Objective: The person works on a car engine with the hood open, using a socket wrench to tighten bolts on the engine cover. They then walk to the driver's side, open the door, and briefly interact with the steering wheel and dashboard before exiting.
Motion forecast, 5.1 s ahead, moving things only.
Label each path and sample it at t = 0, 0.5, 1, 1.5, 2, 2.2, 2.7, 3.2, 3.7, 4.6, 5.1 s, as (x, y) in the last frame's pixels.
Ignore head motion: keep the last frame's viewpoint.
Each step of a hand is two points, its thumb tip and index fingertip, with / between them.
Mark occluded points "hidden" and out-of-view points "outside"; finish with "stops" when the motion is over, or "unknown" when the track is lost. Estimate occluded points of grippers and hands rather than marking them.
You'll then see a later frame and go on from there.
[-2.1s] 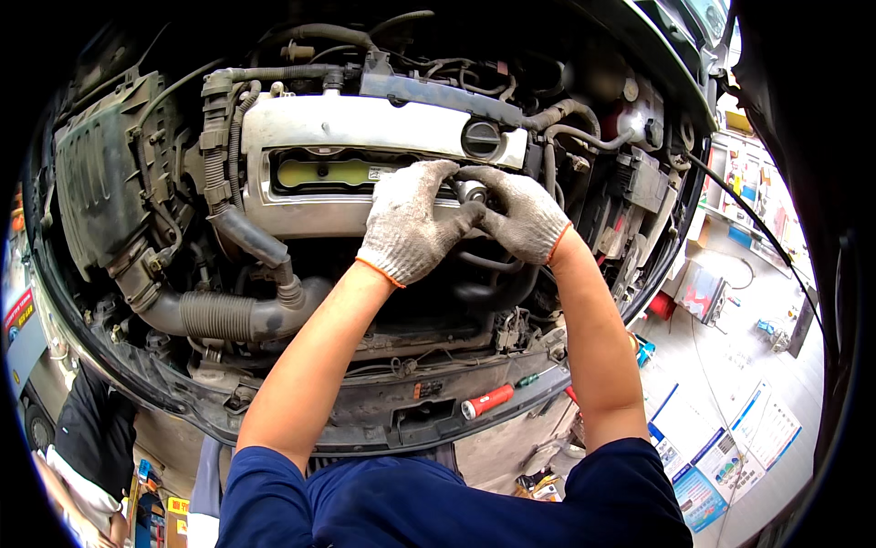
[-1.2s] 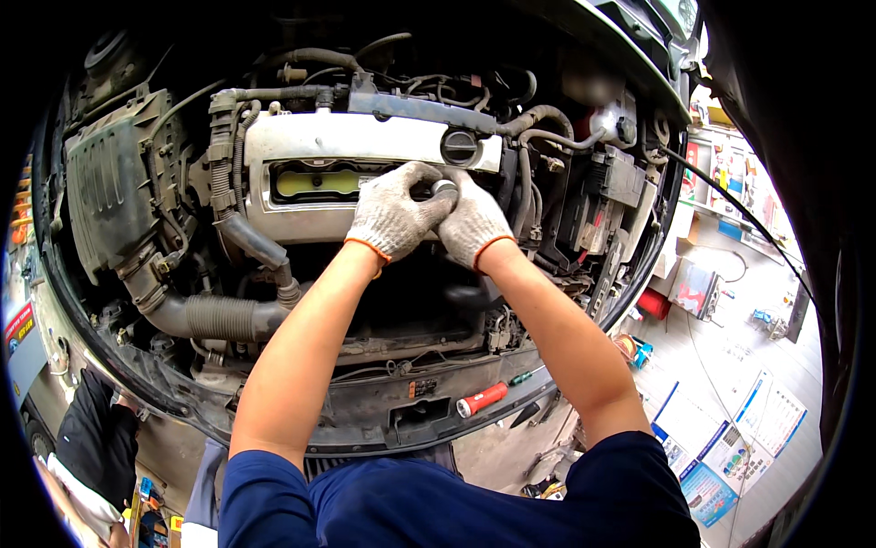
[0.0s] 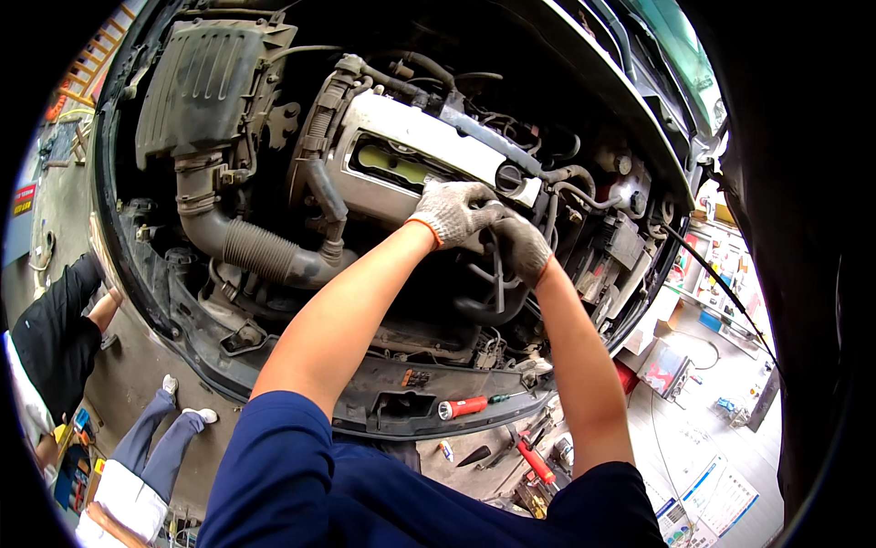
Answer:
chrome ratchet socket wrench: (495, 253) (494, 212) (496, 217) (504, 213) (525, 182) (507, 211) (504, 214) (501, 213) (532, 184) (512, 210) (514, 210)
left hand: (498, 211)/(487, 200) (475, 209)/(490, 201) (476, 207)/(493, 201) (479, 209)/(491, 201) (479, 209)/(487, 200) (482, 208)/(490, 198) (482, 212)/(490, 201) (487, 226)/(488, 204) (482, 204)/(488, 199) (490, 215)/(495, 208) (488, 212)/(494, 206)
right hand: (485, 222)/(481, 214) (499, 213)/(488, 216) (481, 216)/(494, 205) (484, 218)/(502, 212) (497, 213)/(500, 195) (495, 206)/(503, 200) (486, 217)/(496, 201) (492, 219)/(495, 210) (504, 213)/(504, 194) (492, 221)/(494, 212) (497, 222)/(497, 214)

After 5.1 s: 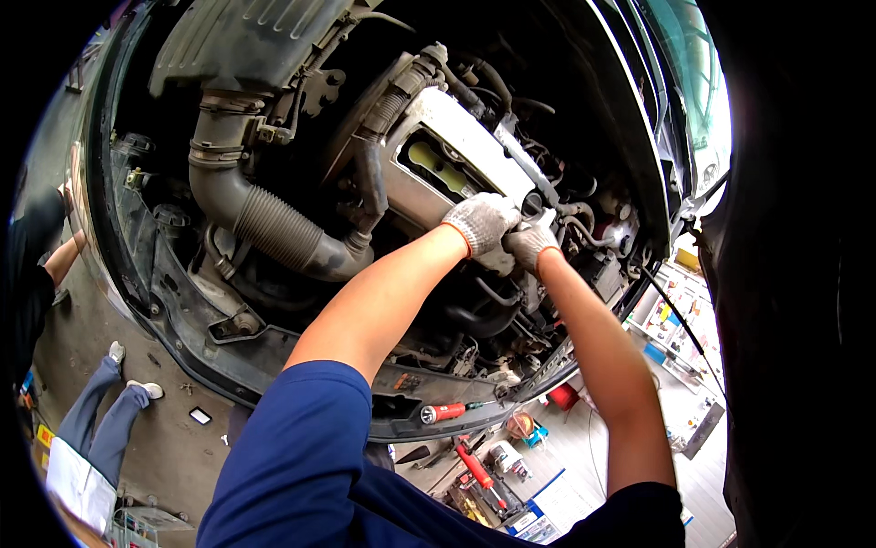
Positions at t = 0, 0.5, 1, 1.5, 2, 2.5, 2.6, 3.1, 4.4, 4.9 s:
chrome ratchet socket wrench: (521, 229) (513, 219) (521, 222) (522, 243) (493, 280) (517, 228) hidden hidden hidden (481, 352)
left hand: (499, 227)/(505, 222) (494, 222)/(501, 215) (531, 217)/(527, 201) (526, 236)/(530, 223) (533, 227)/(526, 228) (533, 211)/(530, 214) (533, 222)/(530, 221) (529, 230)/(520, 233) (527, 225)/(525, 227) (497, 363)/(495, 337)
right hand: (503, 237)/(501, 228) (509, 227)/(511, 225) (509, 244)/(505, 233) (504, 243)/(496, 236) (501, 239)/(489, 243) (503, 238)/(492, 235) (503, 240)/(492, 241) (501, 246)/(488, 241) (502, 239)/(492, 240) (484, 382)/(474, 361)

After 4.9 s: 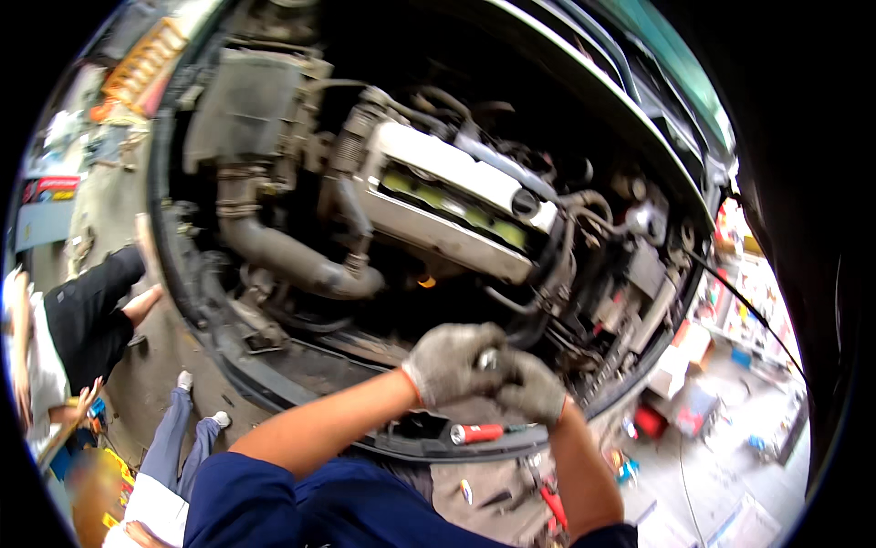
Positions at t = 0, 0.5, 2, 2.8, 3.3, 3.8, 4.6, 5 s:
chrome ratchet socket wrench: (489, 360) (406, 465) hidden (348, 514) (337, 514) hidden hidden hidden
left hand: (500, 369)/(501, 343) (372, 479)/(383, 473) (371, 510)/(381, 507) (358, 509)/(359, 503) (325, 511)/(329, 509) (292, 465)/(289, 457) (371, 329)/(362, 317) (376, 339)/(367, 341)
right hand: (492, 392)/(484, 371) (436, 471)/(441, 452) (434, 490)/(442, 470) (438, 494)/(446, 484) (470, 490)/(476, 482) (464, 460)/(470, 448) (546, 342)/(543, 322) (508, 230)/(515, 224)

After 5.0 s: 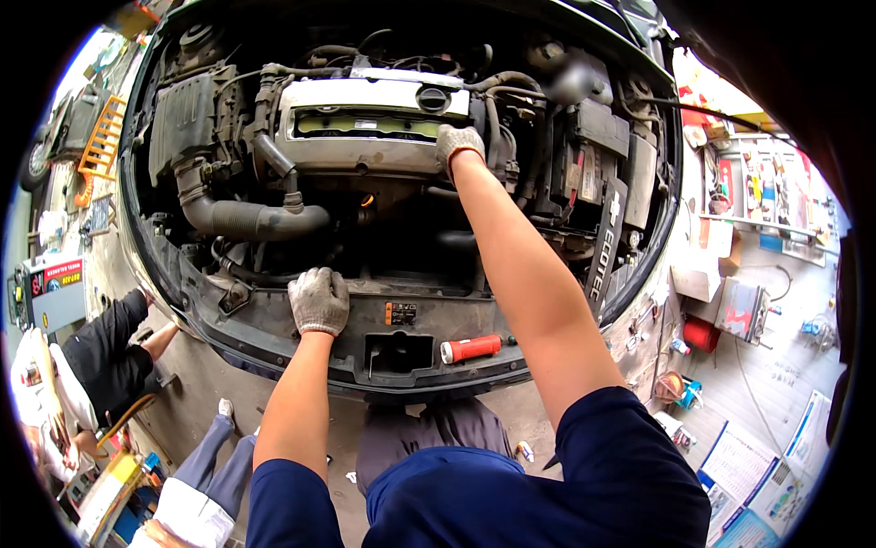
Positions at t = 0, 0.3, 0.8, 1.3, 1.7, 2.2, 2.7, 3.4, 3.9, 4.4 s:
black ECOTEC engine cover strip: (606, 245) (606, 245) (606, 245) (613, 225) (403, 130) (362, 117) (360, 121) (369, 123) (348, 121) (390, 122)
right hand: (441, 139)/(450, 134) (473, 142)/(474, 145) (427, 137)/(434, 135) (593, 253)/(628, 241) (440, 165)/(437, 116) (395, 137)/(378, 99) (383, 139)/(376, 101) (337, 138)/(316, 121) (304, 132)/(291, 124) (312, 125)/(301, 124)

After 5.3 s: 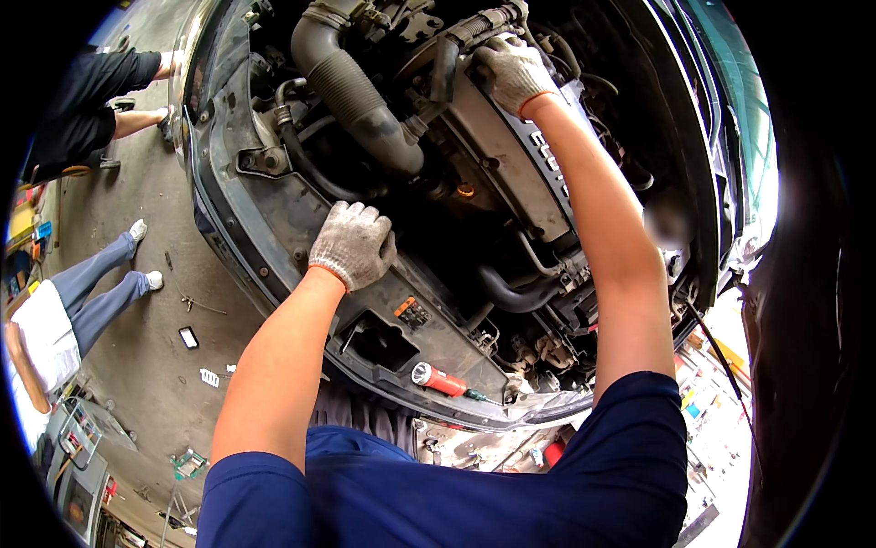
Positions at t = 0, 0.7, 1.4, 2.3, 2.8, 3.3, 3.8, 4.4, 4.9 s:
black ECOTEC engine cover strip: (541, 148) (532, 140) (524, 133) (550, 142) (526, 145) (535, 148) (527, 139) (536, 134) (536, 134)
left hand: (387, 237)/(379, 235) (388, 237)/(378, 234) (369, 235)/(360, 233) (376, 233)/(367, 234) (449, 175)/(453, 161) (517, 115)/(521, 78) (501, 98)/(509, 54) (306, 416)/(304, 399) (191, 395)/(195, 384)
right hand: (484, 65)/(478, 56) (498, 64)/(500, 43) (561, 90)/(580, 84) (532, 119)/(553, 93) (566, 224)/(561, 230) (570, 224)/(567, 235) (559, 196)/(556, 207) (472, 441)/(471, 431) (438, 407)/(446, 391)

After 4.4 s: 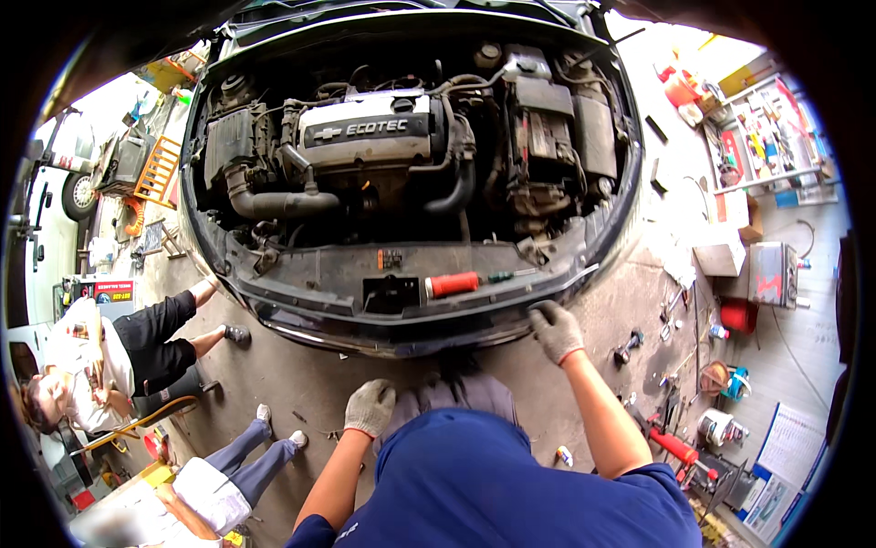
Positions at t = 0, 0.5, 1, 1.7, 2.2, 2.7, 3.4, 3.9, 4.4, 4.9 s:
red flashlight: (452, 284) (452, 284) (452, 284) (450, 279) (449, 408) (424, 474) (420, 479) stops
green-handled screwdriver: (498, 277) (498, 277) (494, 268) hidden hidden hidden (411, 508) (415, 520) hidden hidden
left hand: (394, 391)/(390, 382) (333, 460)/(337, 455) (444, 516)/(445, 516) (468, 494)/(461, 493) (583, 467)/(584, 461) (567, 490)/(569, 483) (515, 493)/(518, 486) (484, 528)/(484, 516) outside (523, 520)/(540, 499)
right hand: (533, 312)/(532, 308) (471, 304)/(475, 293) (495, 270)/(496, 258) (448, 271)/(455, 250) (442, 392)/(450, 377) (432, 462)/(429, 447) (431, 472)/(424, 462) (485, 503)/(497, 499) (446, 537)/(444, 531) (538, 468)/(521, 462)

